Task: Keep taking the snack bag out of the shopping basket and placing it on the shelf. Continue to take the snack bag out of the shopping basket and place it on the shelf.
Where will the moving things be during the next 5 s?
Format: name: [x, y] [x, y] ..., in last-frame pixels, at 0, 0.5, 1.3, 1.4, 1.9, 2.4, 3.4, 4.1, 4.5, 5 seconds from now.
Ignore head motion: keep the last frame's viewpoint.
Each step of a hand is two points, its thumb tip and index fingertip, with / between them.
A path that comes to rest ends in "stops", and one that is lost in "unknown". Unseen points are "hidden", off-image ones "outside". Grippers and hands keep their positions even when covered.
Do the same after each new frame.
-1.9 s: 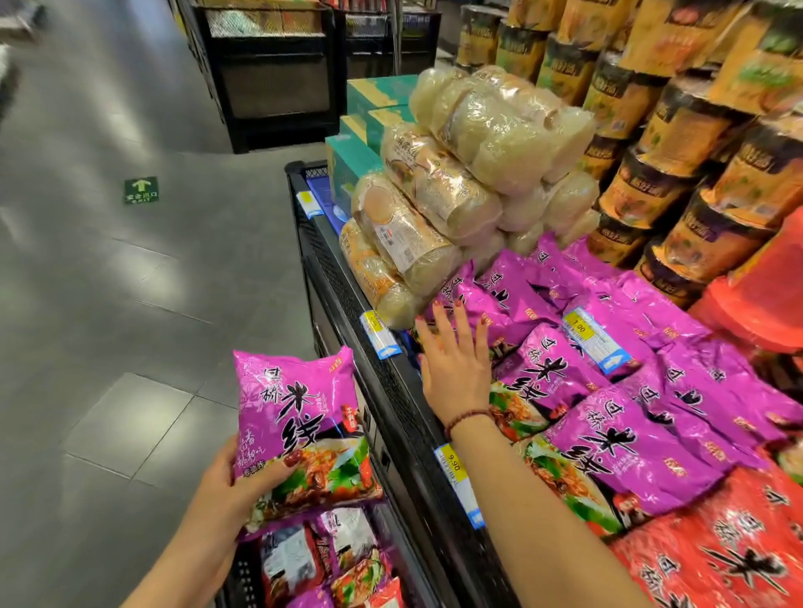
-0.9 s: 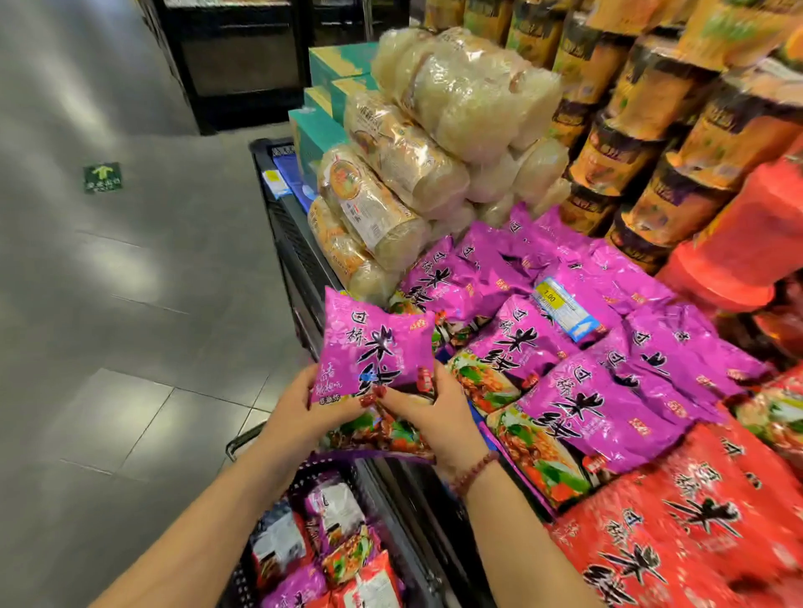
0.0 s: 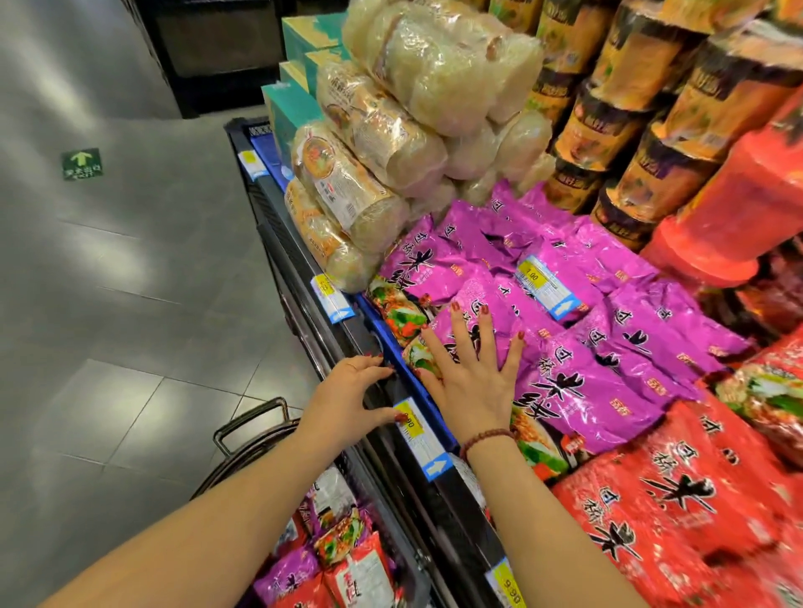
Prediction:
purple noodle snack bag: [467, 321] [473, 318] [470, 341] stops
red noodle snack bag: [289, 537] [289, 537] [289, 537] [289, 537] [289, 537] [279, 523] [270, 535] [259, 527] [223, 538] [206, 511]
red noodle snack bag: [307, 597] [307, 597] [307, 597] [307, 597] [307, 597] [307, 597] [307, 597] outside [298, 587] [325, 597]
left hand: [402, 409]/[392, 359] [406, 410]/[393, 359] [210, 480]/[209, 440] [197, 500]/[195, 460] [214, 523]/[203, 490] [215, 525]/[202, 492] [262, 537]/[259, 488] [254, 535]/[251, 489] [222, 546]/[211, 495] [193, 546]/[190, 441]
right hand: [427, 369]/[434, 328] [426, 356]/[434, 315] [293, 485]/[306, 446] [283, 496]/[297, 458] [259, 528]/[278, 502] [250, 544]/[278, 500] [274, 542]/[285, 540] outside/[321, 574] [305, 592]/[335, 541] [350, 597]/[396, 551]

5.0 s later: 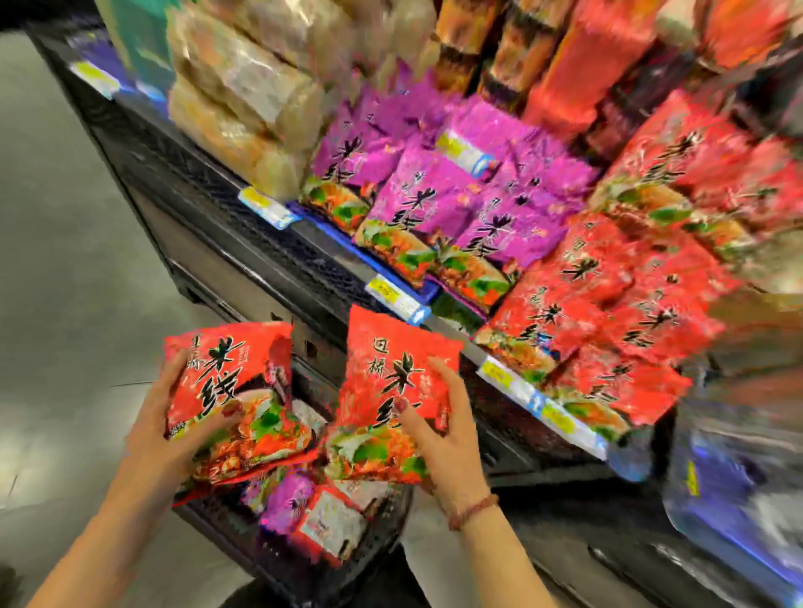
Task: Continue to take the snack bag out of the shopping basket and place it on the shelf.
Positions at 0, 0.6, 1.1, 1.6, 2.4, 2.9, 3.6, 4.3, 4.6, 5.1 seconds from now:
red noodle snack bag: [236, 407] [364, 368] [402, 353] [416, 347] [451, 329] [582, 261] [562, 271] [581, 273] stops
red noodle snack bag: [389, 399] [653, 394] [695, 330] [646, 348] [652, 346] [669, 351] [669, 351] [669, 351] [669, 351] hidden
left hand: [250, 418]/[195, 349] [384, 383]/[342, 305] [425, 364]/[401, 297] [447, 349]/[409, 284] [479, 330]/[460, 261] [620, 268]/[621, 199] [586, 288]/[613, 241] [504, 280]/[504, 242] [332, 329]/[328, 298] [187, 469]/[169, 446]
right hand: [397, 410]/[421, 366] [631, 416]/[717, 378] [667, 348]/[749, 317] [619, 363]/[683, 326] [620, 337]/[650, 301] [615, 292]/[689, 245] [566, 301]/[617, 237] [542, 311]/[563, 269] [399, 367]/[418, 316] [308, 434]/[316, 403]

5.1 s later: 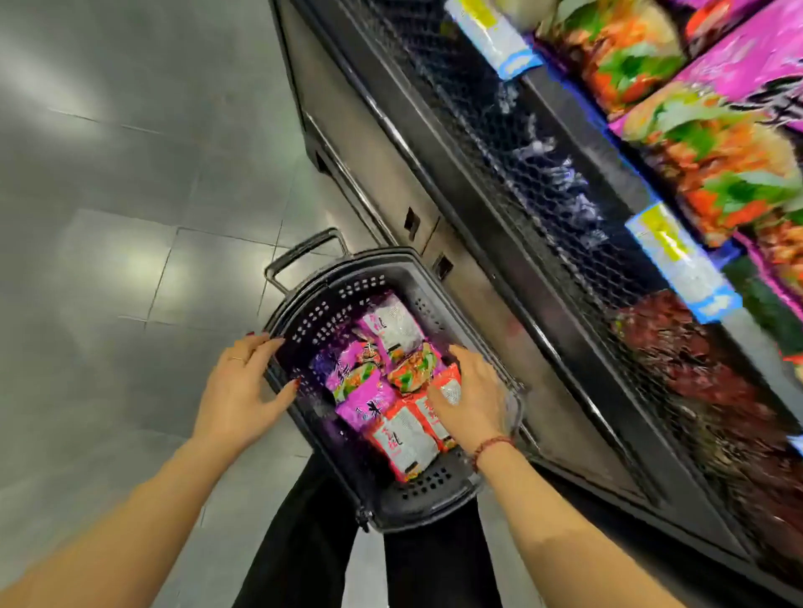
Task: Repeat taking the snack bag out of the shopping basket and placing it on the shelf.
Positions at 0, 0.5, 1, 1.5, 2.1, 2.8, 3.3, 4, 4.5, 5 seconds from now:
red noodle snack bag: [439, 401] [448, 411] [446, 418] [371, 360] [332, 362] [325, 370] [334, 351] [736, 340] outside hidden
red noodle snack bag: [404, 440] [404, 440] [404, 440] [404, 440] [402, 442] [410, 439] [507, 398] outside outside outside
left hand: [297, 381]/[281, 342] [316, 390]/[294, 362] [315, 393]/[297, 367] [372, 387]/[352, 345] [337, 372]/[326, 354] [332, 383]/[324, 366] [341, 389]/[334, 353] [700, 317]/[702, 55] outside unknown
right hand: [431, 383]/[447, 347] [434, 408]/[464, 388] [431, 405]/[443, 404] [367, 354]/[371, 361] [394, 419]/[403, 408] [395, 441]/[413, 408] [512, 457]/[501, 392] unknown

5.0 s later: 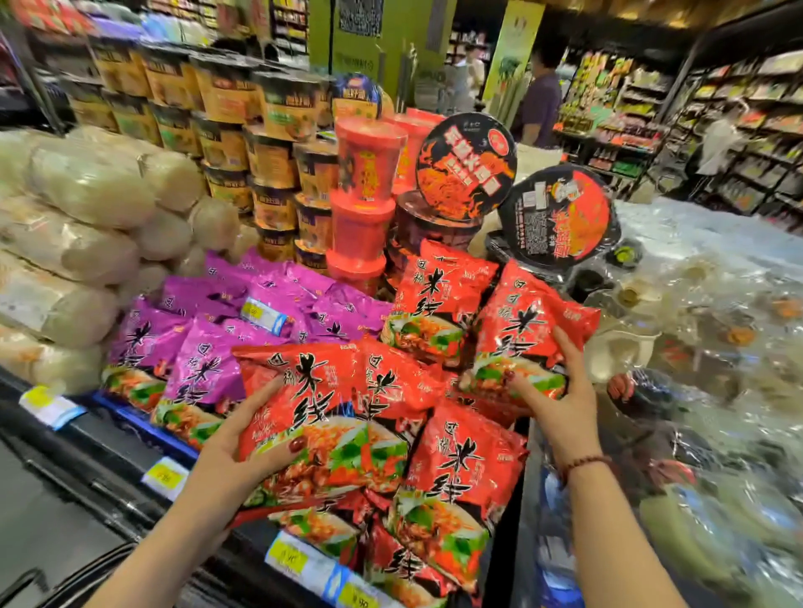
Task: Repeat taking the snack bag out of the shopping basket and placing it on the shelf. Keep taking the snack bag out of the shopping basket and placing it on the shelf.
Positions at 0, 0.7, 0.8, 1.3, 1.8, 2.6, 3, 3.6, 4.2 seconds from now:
red noodle snack bag: [305, 424] [322, 410] [324, 408] [329, 403] [381, 375] [426, 316] [426, 320] [387, 325] hidden
red noodle snack bag: [527, 338] [509, 320] [509, 320] [509, 322] [508, 329] [508, 329] [508, 329] [508, 329] hidden
left hand: [298, 463]/[287, 376] [311, 446]/[294, 371] [308, 453]/[296, 372] [327, 439]/[309, 363] [374, 414]/[359, 337] [369, 458]/[374, 401] [368, 462]/[375, 405] [74, 506]/[85, 458] outside
right hand: [509, 378]/[547, 327] [487, 348]/[508, 303] [486, 348]/[505, 309] [483, 341]/[504, 308] [386, 396]/[398, 322] [399, 350]/[410, 295] [399, 345]/[413, 297] [182, 451]/[201, 395] outside/[64, 566]

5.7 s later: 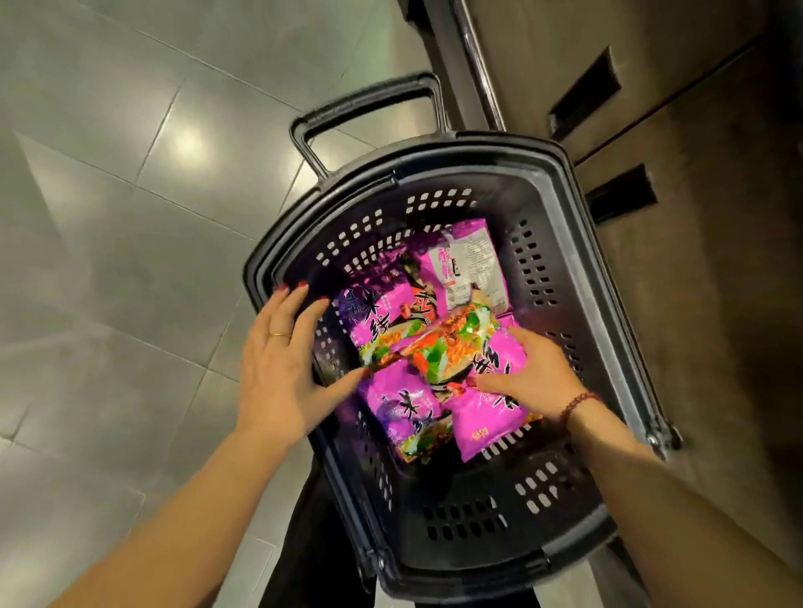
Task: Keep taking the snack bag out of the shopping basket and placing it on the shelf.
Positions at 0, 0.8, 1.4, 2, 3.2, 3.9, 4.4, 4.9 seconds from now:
purple noodle snack bag: [474, 374] [360, 290] [335, 337] [335, 341] hidden hidden hidden hidden
purple noodle snack bag: [406, 410] [406, 410] [406, 410] [425, 402] hidden hidden hidden hidden
left hand: [365, 367]/[323, 304] [351, 333]/[323, 308] [347, 368]/[318, 321] [335, 361]/[320, 321] unknown
right hand: [462, 386]/[488, 336] [390, 313]/[393, 307] [401, 327]/[407, 311] [424, 408]/[436, 397] unknown

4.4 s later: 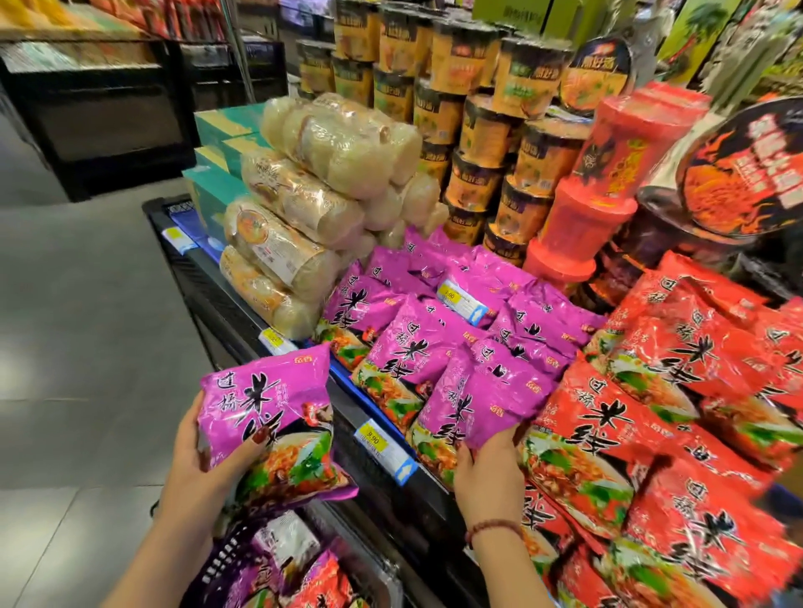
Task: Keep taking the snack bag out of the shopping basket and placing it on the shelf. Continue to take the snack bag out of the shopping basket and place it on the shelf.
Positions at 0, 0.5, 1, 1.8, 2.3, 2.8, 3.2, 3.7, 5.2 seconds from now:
purple noodle snack bag: [274, 432] [264, 441] [264, 435] [353, 305] [353, 311] [351, 312] [349, 318] [327, 330] hidden
left hand: [267, 443]/[221, 385] [255, 450]/[206, 394] [254, 446]/[204, 388] [334, 321]/[318, 273] [329, 373]/[330, 305] [327, 370]/[339, 311] [334, 371]/[339, 310] [258, 415]/[264, 375] [196, 556]/[196, 517]
right hand: [463, 446]/[502, 428] [428, 452]/[437, 398] [417, 445]/[437, 387] [339, 341]/[379, 289] [338, 351]/[365, 300] [340, 353]/[356, 301] [341, 352]/[354, 302] [318, 418]/[343, 381] [275, 564]/[297, 525]

